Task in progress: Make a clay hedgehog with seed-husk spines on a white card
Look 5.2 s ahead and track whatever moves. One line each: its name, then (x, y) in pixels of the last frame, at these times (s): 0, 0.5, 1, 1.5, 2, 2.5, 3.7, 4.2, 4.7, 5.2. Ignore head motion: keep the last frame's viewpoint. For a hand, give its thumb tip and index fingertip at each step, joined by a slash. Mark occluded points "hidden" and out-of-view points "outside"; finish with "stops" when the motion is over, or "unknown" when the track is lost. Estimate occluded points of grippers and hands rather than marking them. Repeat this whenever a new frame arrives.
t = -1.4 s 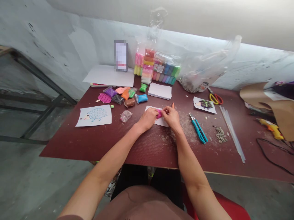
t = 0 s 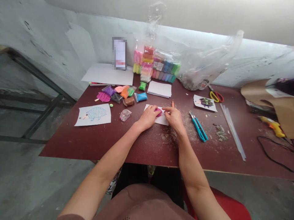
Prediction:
left hand: (158, 114)/(160, 114) (156, 113)/(159, 113) (153, 114)/(159, 112) (154, 113)/(158, 113) (155, 114)/(157, 114) (152, 113)/(157, 112) (148, 108)/(155, 108) (149, 111)/(154, 111) (150, 111)/(153, 112) (155, 114)/(158, 114)
right hand: (166, 112)/(161, 110) (166, 115)/(158, 115) (167, 116)/(159, 116) (158, 115)/(155, 115) (157, 115)/(156, 115) (156, 114)/(157, 115) (156, 115)/(155, 116) (164, 109)/(159, 107) (161, 110)/(155, 108) (161, 110)/(155, 108)

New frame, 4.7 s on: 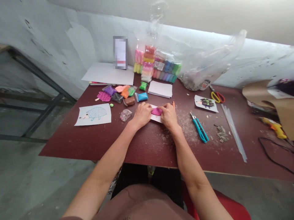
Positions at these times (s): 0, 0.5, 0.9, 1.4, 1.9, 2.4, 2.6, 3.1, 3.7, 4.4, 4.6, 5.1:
left hand: (150, 111)/(153, 112) (156, 114)/(158, 115) (155, 114)/(158, 115) (156, 113)/(158, 114) (155, 114)/(158, 115) (156, 114)/(159, 115) (156, 114)/(159, 114) (157, 113)/(160, 114) (151, 112)/(157, 107) (152, 112)/(156, 115) (152, 113)/(156, 115) (142, 105)/(149, 105)
right hand: (162, 110)/(155, 108) (161, 110)/(156, 108) (163, 109)/(155, 106) (165, 110)/(158, 107) (166, 111)/(159, 109) (167, 113)/(160, 111) (167, 112)/(159, 110) (164, 112)/(158, 112) (165, 113)/(157, 113) (171, 111)/(164, 110) (168, 113)/(160, 111) (168, 111)/(162, 110)

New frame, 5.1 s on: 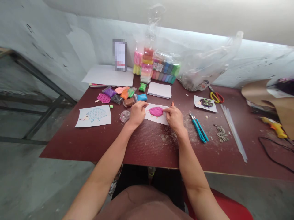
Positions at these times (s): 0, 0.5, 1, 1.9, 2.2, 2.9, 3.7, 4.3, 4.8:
left hand: (141, 106)/(149, 106) (144, 111)/(149, 108) (145, 111)/(149, 107) (145, 112)/(149, 107) (144, 112)/(149, 107) (144, 111)/(149, 107) (148, 108)/(151, 109) (133, 99)/(137, 96) (130, 96)/(132, 94)
right hand: (167, 112)/(161, 111) (164, 110)/(160, 109) (155, 111)/(152, 109) (155, 112)/(150, 110) (154, 111)/(150, 111) (156, 112)/(150, 112) (152, 109)/(152, 113) (135, 88)/(133, 87) (118, 89)/(121, 92)

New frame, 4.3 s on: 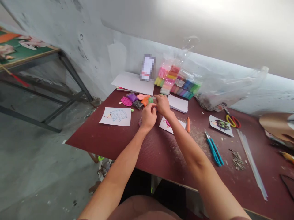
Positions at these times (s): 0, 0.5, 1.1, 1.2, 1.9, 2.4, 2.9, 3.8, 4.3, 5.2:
packet of peach clay: (141, 97) (140, 96) (156, 107) (160, 111) (175, 126) (175, 127) (174, 130) (172, 129) (172, 130) (172, 121)
left hand: (153, 108)/(157, 106) (151, 105)/(154, 104) (160, 101)/(160, 105) (165, 107)/(162, 107) (179, 124)/(173, 125) (177, 126)/(173, 129) (178, 127)/(174, 129) (179, 127)/(169, 130) (180, 126)/(166, 130) (176, 119)/(168, 120)
right hand: (155, 98)/(152, 97) (139, 96)/(141, 99) (159, 113)/(154, 113) (166, 116)/(160, 111) (175, 122)/(174, 126) (177, 124)/(173, 125) (177, 124)/(176, 129) (169, 128)/(170, 129) (172, 129)/(172, 132) (176, 122)/(176, 124)

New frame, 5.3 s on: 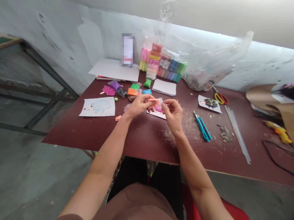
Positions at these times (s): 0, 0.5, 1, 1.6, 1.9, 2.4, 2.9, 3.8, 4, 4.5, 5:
packet of peach clay: (155, 103) (157, 106) (155, 109) (155, 111) (155, 109) hidden hidden (128, 107) stops
small pinch of peach clay: hidden hidden hidden hidden hidden (166, 109) (164, 107) (160, 105) (155, 100) (161, 108) (154, 106)
left hand: (161, 101)/(156, 104) (162, 101)/(154, 107) (161, 105)/(156, 110) (161, 108)/(156, 113) (160, 106)/(154, 108) (140, 103)/(142, 106) (141, 99)/(145, 99) (161, 104)/(157, 104) (158, 101)/(154, 101) (163, 107)/(160, 106) (154, 105)/(155, 107)
right hand: (163, 103)/(163, 104) (157, 107)/(156, 103) (156, 109)/(156, 111) (157, 109)/(158, 115) (159, 107)/(158, 111) (170, 99)/(166, 106) (164, 103)/(164, 107) (164, 104)/(166, 106) (180, 97)/(178, 104) (162, 106)/(159, 107) (172, 111)/(164, 110)

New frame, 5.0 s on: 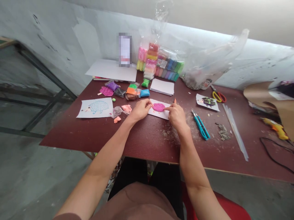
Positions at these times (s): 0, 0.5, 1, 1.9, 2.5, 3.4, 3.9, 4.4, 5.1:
small pinch of peach clay: (152, 106) (150, 106) (150, 106) (154, 107) (149, 100) (155, 107) stops
left hand: (151, 105)/(152, 107) (149, 105)/(150, 107) (149, 107)/(151, 108) (156, 107)/(153, 106) (151, 100)/(147, 101) (158, 108)/(153, 106) (158, 108)/(154, 108) (158, 108)/(154, 108) (157, 110)/(155, 109)
right hand: (170, 110)/(162, 109) (171, 108)/(164, 107) (169, 109)/(164, 107) (156, 106)/(155, 108) (161, 102)/(159, 103) (155, 105)/(154, 106) (152, 107)/(154, 109) stops

